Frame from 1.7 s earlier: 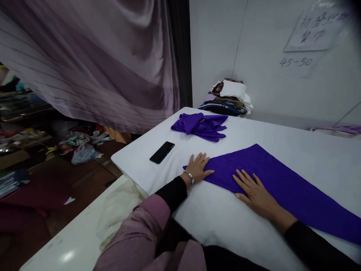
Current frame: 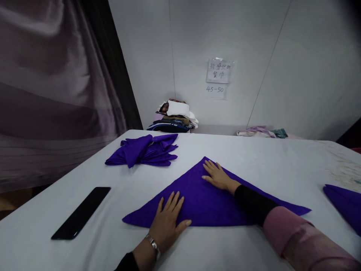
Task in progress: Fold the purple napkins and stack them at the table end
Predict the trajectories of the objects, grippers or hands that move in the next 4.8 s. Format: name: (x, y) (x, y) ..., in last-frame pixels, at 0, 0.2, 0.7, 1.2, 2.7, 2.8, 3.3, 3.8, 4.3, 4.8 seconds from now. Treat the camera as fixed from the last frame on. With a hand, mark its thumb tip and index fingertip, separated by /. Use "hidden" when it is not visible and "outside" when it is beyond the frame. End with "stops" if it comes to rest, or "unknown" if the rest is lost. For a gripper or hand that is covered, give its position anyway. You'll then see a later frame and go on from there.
purple cloth napkin: (206, 198) (206, 198) (206, 198) (206, 198) (206, 198) (206, 198) (206, 198) (206, 198) (206, 198) (219, 199)
left hand: (189, 221)/(185, 198) (189, 223)/(186, 198) (191, 213)/(187, 194) (199, 211)/(196, 192) (199, 192)/(195, 178) stops
right hand: (203, 177)/(203, 165) (202, 175)/(202, 164) (201, 219)/(196, 192) (233, 220)/(228, 193) (204, 177)/(202, 164) (203, 174)/(202, 162) (203, 165)/(205, 156) (198, 171)/(199, 160) (193, 185)/(191, 172) (187, 202)/(184, 181)

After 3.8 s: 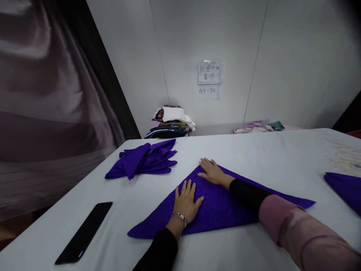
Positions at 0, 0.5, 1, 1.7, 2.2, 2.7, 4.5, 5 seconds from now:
purple cloth napkin: (214, 202) (214, 202) (219, 199) (239, 208) (253, 191) (257, 192) (245, 195) (244, 213)
right hand: (199, 175)/(199, 163) (195, 190)/(192, 176) (190, 208)/(186, 187) (174, 224)/(182, 183) (269, 190)/(265, 187) (290, 196)/(287, 196) (307, 204)/(309, 206) (280, 185)/(276, 183)

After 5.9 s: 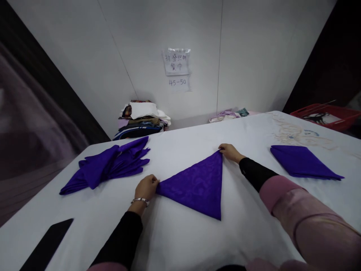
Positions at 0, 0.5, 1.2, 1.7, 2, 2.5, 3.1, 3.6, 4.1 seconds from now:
left hand: (158, 179)/(158, 182) (214, 200)/(212, 181) (215, 200)/(212, 181) (215, 201)/(212, 176) (198, 196)/(190, 179) (153, 188)/(146, 181) (188, 191)/(183, 178) stops
right hand: (221, 151)/(218, 150) (200, 179)/(196, 167) (211, 154)/(211, 147) (198, 189)/(193, 173) (197, 193)/(193, 175) (196, 196)/(192, 180) (197, 186)/(195, 172) (218, 153)/(220, 153) (220, 154)/(221, 157)

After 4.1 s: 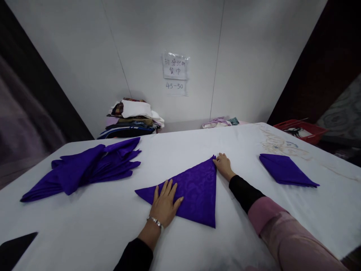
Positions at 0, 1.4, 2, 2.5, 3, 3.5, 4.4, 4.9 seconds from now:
left hand: (181, 197)/(177, 183) (181, 197)/(176, 184) (182, 198)/(177, 184) (158, 193)/(152, 183) (166, 194)/(160, 181) (165, 197)/(157, 185) (224, 236)/(218, 206) (221, 239)/(219, 205)
right hand: (214, 159)/(215, 163) (200, 173)/(202, 162) (191, 185)/(191, 169) (187, 198)/(184, 181) (186, 198)/(185, 180) (185, 197)/(184, 179) (198, 183)/(198, 170) (203, 161)/(204, 154)

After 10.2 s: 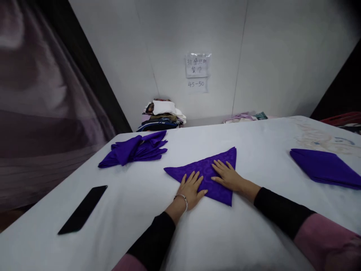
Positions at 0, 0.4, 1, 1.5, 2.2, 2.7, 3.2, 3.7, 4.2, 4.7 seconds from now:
left hand: (207, 191)/(204, 176) (200, 181)/(196, 170) (186, 171)/(183, 163) (199, 178)/(195, 167) (199, 177)/(194, 167) (199, 177)/(194, 167) (198, 177)/(195, 168) (229, 218)/(232, 195) stops
right hand: (211, 178)/(210, 164) (212, 180)/(211, 166) (212, 179)/(211, 166) (208, 174)/(207, 162) (236, 144)/(237, 144) (232, 149)/(232, 154) unknown

